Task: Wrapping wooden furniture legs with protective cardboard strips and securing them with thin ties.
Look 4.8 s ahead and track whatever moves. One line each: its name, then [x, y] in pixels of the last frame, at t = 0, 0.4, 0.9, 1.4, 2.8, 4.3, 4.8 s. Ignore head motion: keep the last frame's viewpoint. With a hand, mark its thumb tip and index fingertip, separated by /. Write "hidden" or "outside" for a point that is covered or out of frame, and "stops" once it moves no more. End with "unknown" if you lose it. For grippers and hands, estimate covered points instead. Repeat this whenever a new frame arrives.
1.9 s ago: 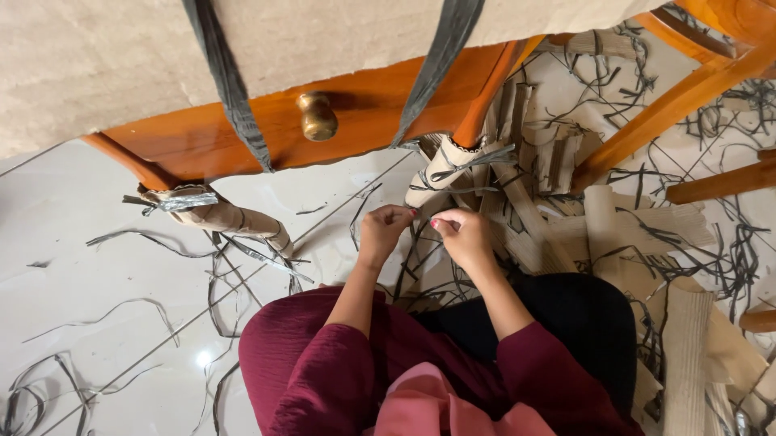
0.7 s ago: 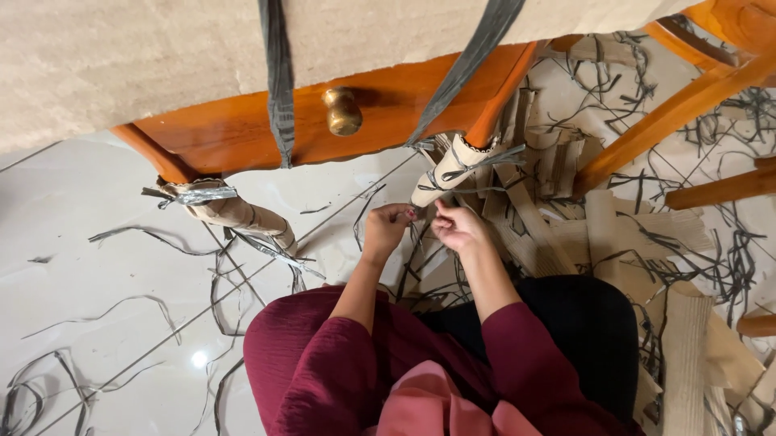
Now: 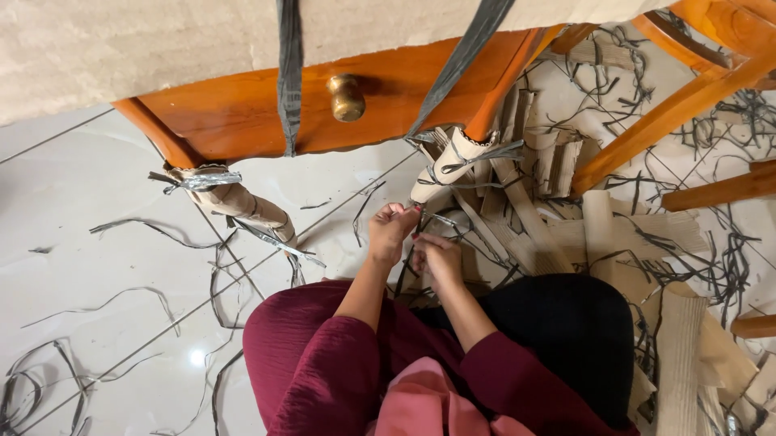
short dark grey plastic tie: [421, 219] [423, 213] [421, 212] [419, 208] [420, 204] [409, 197] [409, 197]
thin dark grey plastic tie: hidden hidden hidden hidden hidden [428, 246] [473, 210]
left hand: [417, 212]/[404, 213] [422, 212]/[405, 208] [423, 215]/[403, 200] [414, 218]/[401, 200] [417, 215]/[399, 203] [418, 264]/[414, 255] [444, 249]/[443, 222]
right hand: [415, 242]/[418, 236] [423, 225]/[428, 207] [422, 214]/[425, 208] [421, 211]/[428, 210] [428, 216]/[428, 203] [441, 239]/[465, 225] [487, 215]/[477, 218]

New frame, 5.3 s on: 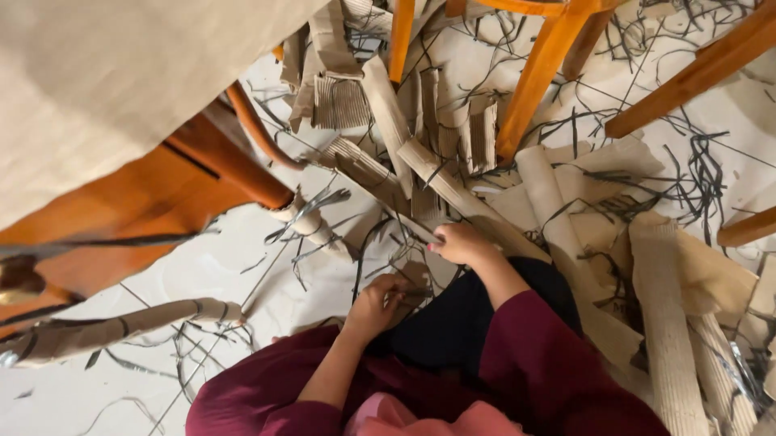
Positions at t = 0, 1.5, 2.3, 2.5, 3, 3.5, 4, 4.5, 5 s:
thin dark grey plastic tie: [410, 252] [402, 266] [415, 216] [395, 218] [378, 249] [375, 259] [368, 275] [368, 282] [360, 273]
left hand: [404, 295]/[404, 282] [374, 288]/[377, 299] [333, 287]/[328, 283] [316, 272]/[311, 259] [337, 259]/[339, 244] [352, 276]/[353, 271] [353, 281]/[360, 289] [373, 275]/[372, 265] [361, 271]/[363, 267]
right hand: [430, 247]/[437, 238] [440, 250]/[436, 237] [436, 220]/[438, 216] [408, 200]/[416, 196] [396, 226]/[399, 232] [387, 244]/[389, 240] [384, 272]/[379, 274] [377, 293]/[367, 296] [367, 275]/[356, 271]

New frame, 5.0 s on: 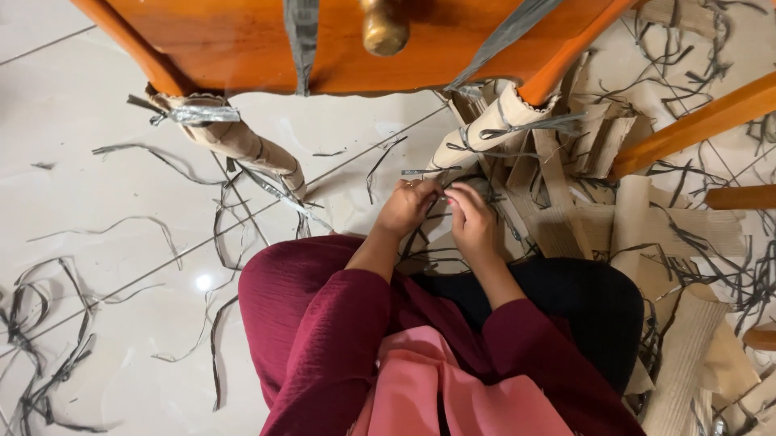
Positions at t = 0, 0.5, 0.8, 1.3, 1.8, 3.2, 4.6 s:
thin dark grey plastic tie: [440, 195] [436, 191] [424, 188] [425, 194] [424, 184] [428, 191] [438, 191]
left hand: [436, 195]/[440, 192] [425, 185]/[425, 180] [417, 179]/[414, 176] [410, 177]/[419, 181] [421, 168]/[420, 172] [411, 180]/[419, 179] [431, 183]/[429, 188]
right hand: [454, 200]/[445, 191] [443, 202]/[441, 196] [434, 202]/[432, 202] [425, 208]/[435, 210] [426, 194]/[427, 191] [436, 204]/[437, 195] [451, 198]/[450, 201]

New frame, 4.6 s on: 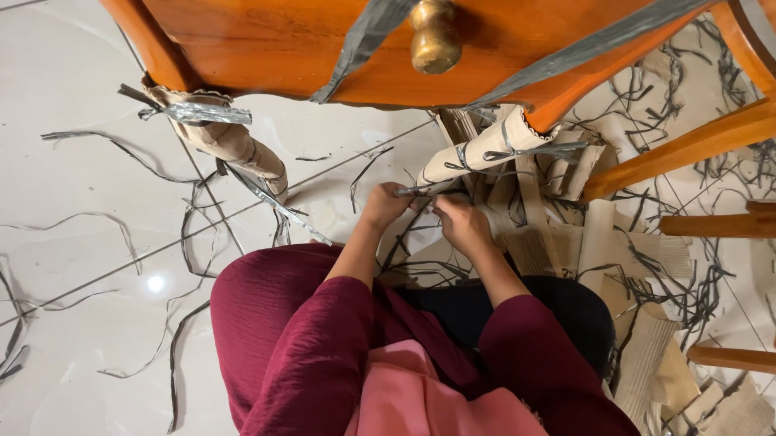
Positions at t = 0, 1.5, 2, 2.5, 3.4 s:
right hand: [438, 210]/[437, 213] [428, 213]/[428, 205] [433, 213]/[431, 211] [425, 201]/[425, 195] [421, 199]/[420, 201]

